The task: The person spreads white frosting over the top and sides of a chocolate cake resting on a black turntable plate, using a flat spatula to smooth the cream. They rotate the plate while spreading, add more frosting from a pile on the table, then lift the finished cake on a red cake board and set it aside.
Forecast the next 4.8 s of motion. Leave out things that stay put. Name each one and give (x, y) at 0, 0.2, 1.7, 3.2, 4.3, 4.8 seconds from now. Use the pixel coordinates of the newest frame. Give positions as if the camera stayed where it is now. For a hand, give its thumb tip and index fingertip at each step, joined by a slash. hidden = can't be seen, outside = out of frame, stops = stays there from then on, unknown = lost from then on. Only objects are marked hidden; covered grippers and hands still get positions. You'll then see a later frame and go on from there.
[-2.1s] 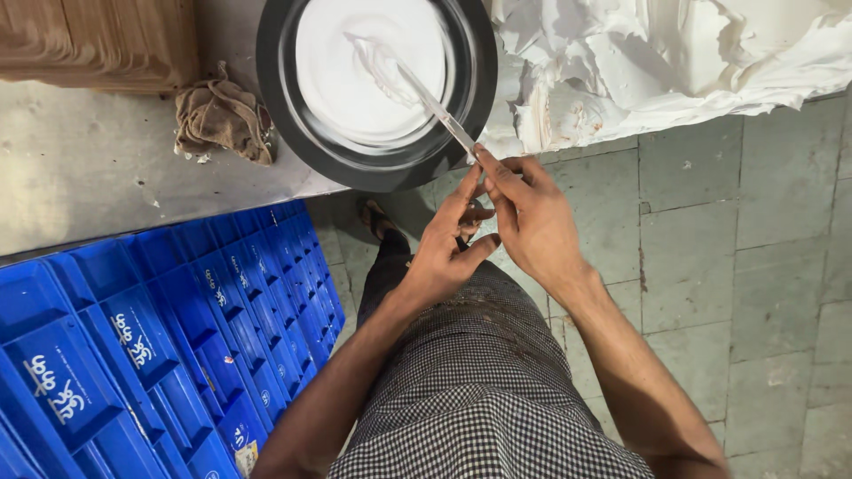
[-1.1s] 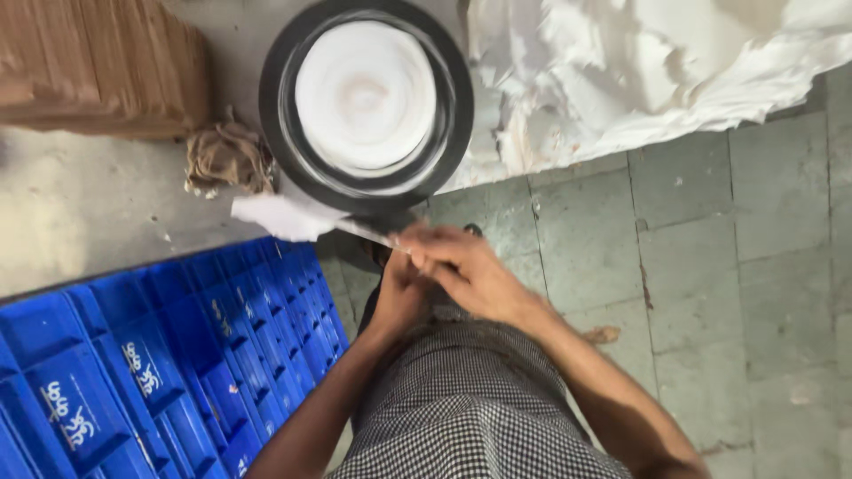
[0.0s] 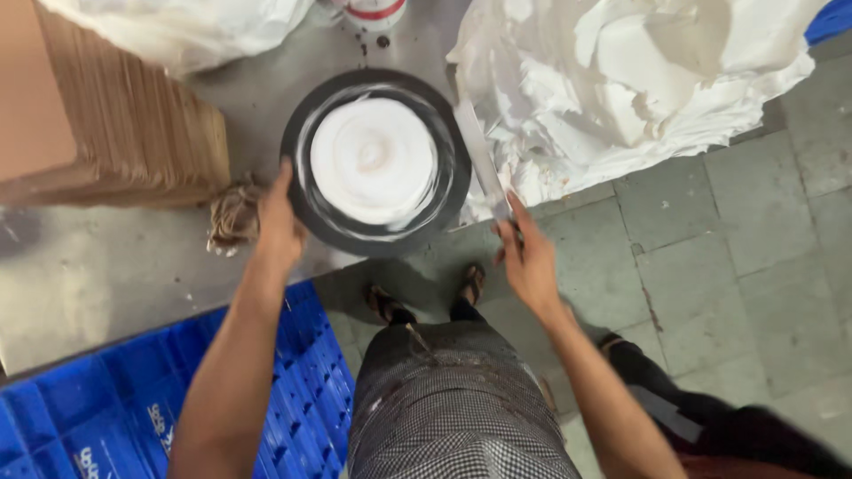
flat metal spatula with black handle: (493, 190) (471, 188) (221, 294) (468, 211) (483, 218) (520, 208)
crumpled brown cloth: (234, 217) (234, 217) (247, 281) (241, 229) stops
metal ladle: hidden hidden hidden outside (298, 22) (352, 167)
left hand: (289, 162)/(307, 164) (289, 126)/(310, 133) (250, 298)/(218, 282) outside (272, 95)/(273, 97) (310, 232)/(299, 229)
right hand: (504, 230)/(511, 198) (484, 226)/(486, 191) (270, 321)/(272, 302) (501, 244)/(502, 241) (499, 261)/(499, 258) (542, 249)/(544, 242)

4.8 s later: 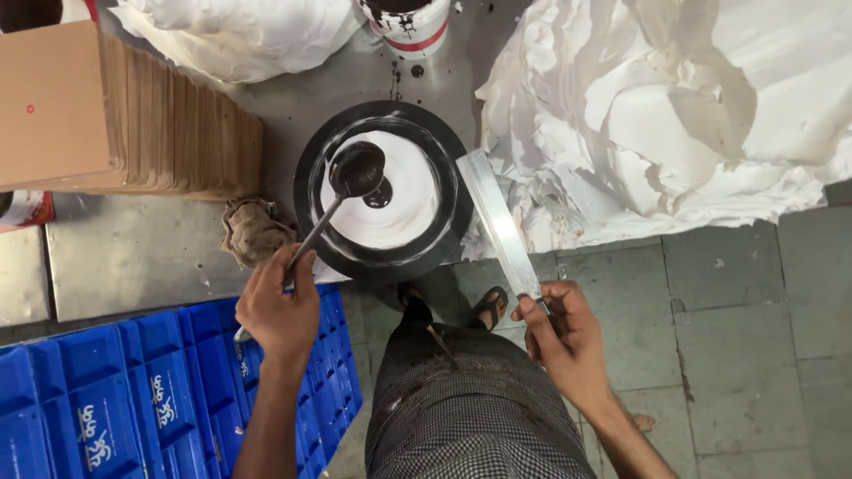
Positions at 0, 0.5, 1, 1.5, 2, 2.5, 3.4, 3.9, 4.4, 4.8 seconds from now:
flat metal spatula with black handle: (514, 259) (493, 242) (437, 215) (456, 227) (452, 235) (447, 239) (416, 56) (468, 88) (593, 101) (422, 243)
metal ladle: (333, 208) (338, 135) outside hidden hidden hidden outside hidden hidden hidden
left hand: (304, 251)/(294, 247) (312, 197)/(317, 191) (320, 27)/(316, 13) (401, 298)/(409, 297) (356, 272)/(366, 271) (361, 276)/(369, 276) (341, 268)/(361, 273) (357, 273)/(362, 268) (344, 256)/(349, 259) (331, 272)/(387, 261)
right hand: (528, 306)/(533, 298) (499, 285)/(501, 266) (462, 265)/(451, 229) (485, 258)/(465, 234) (480, 267)/(460, 244) (474, 270)/(457, 249) (435, 114)/(436, 85) (490, 135)/(487, 103) (581, 171)/(596, 121) (453, 265)/(430, 250)

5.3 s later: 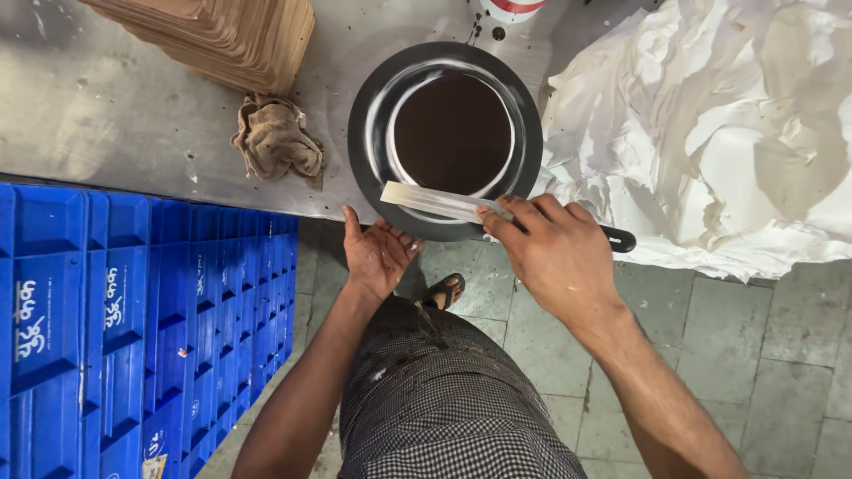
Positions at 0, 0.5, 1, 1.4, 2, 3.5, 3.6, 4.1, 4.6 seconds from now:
flat metal spatula with black handle: (499, 216) (505, 213) (504, 213) (510, 216) (523, 225) (544, 286) (551, 294) (512, 218) (511, 248)
left hand: (342, 208)/(408, 206) (357, 222)/(405, 236) (360, 226)/(407, 238) (363, 228)/(411, 239) (370, 230)/(422, 237) (358, 237)/(401, 249) (352, 222)/(392, 241) (367, 169)/(364, 157) (405, 262)/(410, 257)
right hand: (507, 237)/(491, 214) (512, 237)/(491, 209) (512, 235)/(492, 209) (516, 239)/(495, 210) (531, 245)/(509, 218) (525, 328)/(539, 309) (529, 341)/(544, 321) (509, 259)/(525, 224) (512, 296)/(527, 263)

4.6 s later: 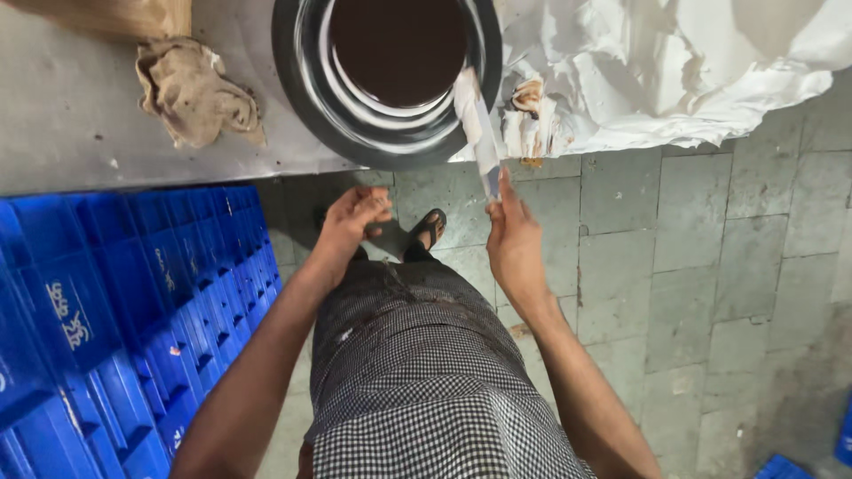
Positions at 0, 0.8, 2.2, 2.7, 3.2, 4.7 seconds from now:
flat metal spatula with black handle: (486, 160) (534, 205) (532, 186) (495, 220) outside (606, 76)
black round cake turntable: (386, 60) (385, 49) (387, 54) (386, 51) (396, 46) (385, 49)
left hand: (378, 202)/(382, 197) (380, 178)/(370, 169) (290, 142)/(313, 143) (314, 137)/(314, 146) (441, 177)/(439, 171) (282, 114)/(305, 118)
right hand: (496, 210)/(506, 171) (537, 259)/(544, 238) (547, 220)/(546, 199) (501, 247)/(492, 250) (595, 34)/(554, 2) (628, 109)/(623, 90)

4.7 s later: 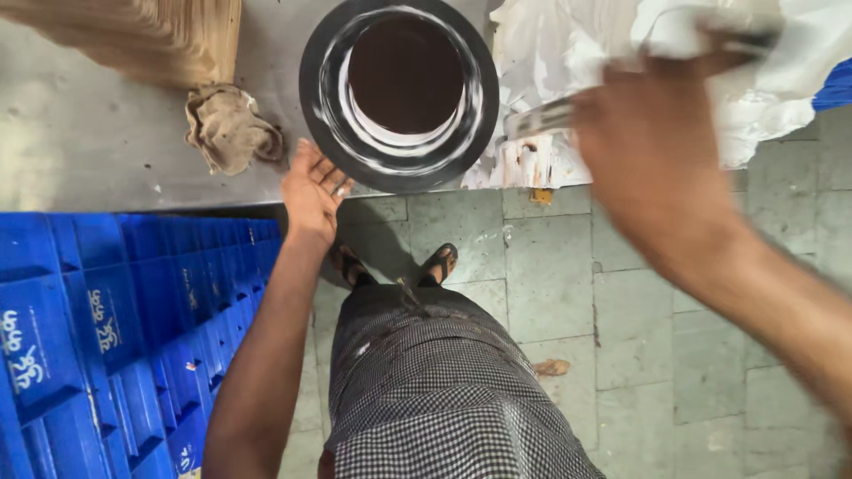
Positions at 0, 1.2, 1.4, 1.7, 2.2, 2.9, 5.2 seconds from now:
flat metal spatula with black handle: (586, 106) (569, 126) (490, 114) (439, 143) (362, 240) (503, 192) hidden
white frosted round cake: (405, 79) (405, 79) (405, 79) (398, 72) (277, 201) (230, 197) outside
red square cake board: hidden (13, 202) (264, 260) (306, 172) (268, 235) (270, 176) outside
left hand: (306, 148)/(326, 152) outside (189, 295)/(224, 256) (243, 173)/(288, 151) (183, 240)/(237, 206) (203, 235)/(214, 200) outside
right hand: (608, 133)/(602, 118) (575, 163)/(579, 131) (506, 151)/(506, 127) (450, 161)/(449, 136) (382, 252)/(376, 234) (570, 210)/(547, 178) unknown

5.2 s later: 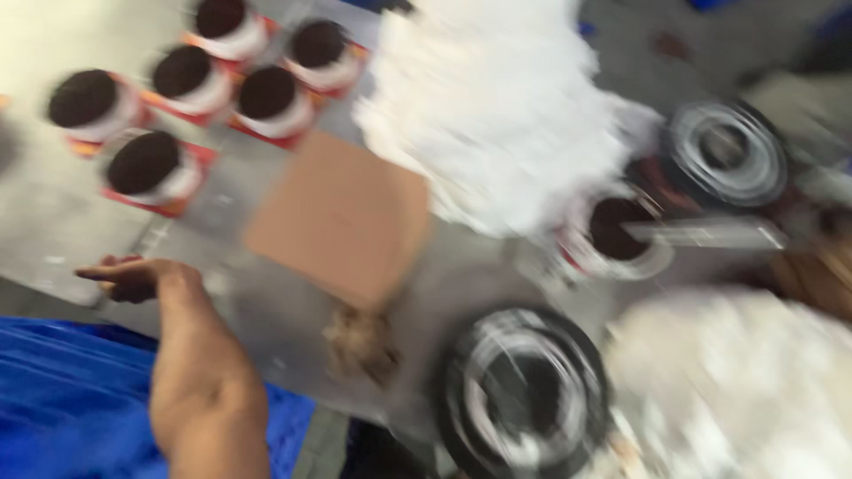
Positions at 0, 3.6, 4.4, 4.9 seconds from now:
flat metal spatula with black handle: hidden (436, 477) (587, 446) (550, 453)
dark chocolate layered sponge cake: hidden hidden outside (445, 387)

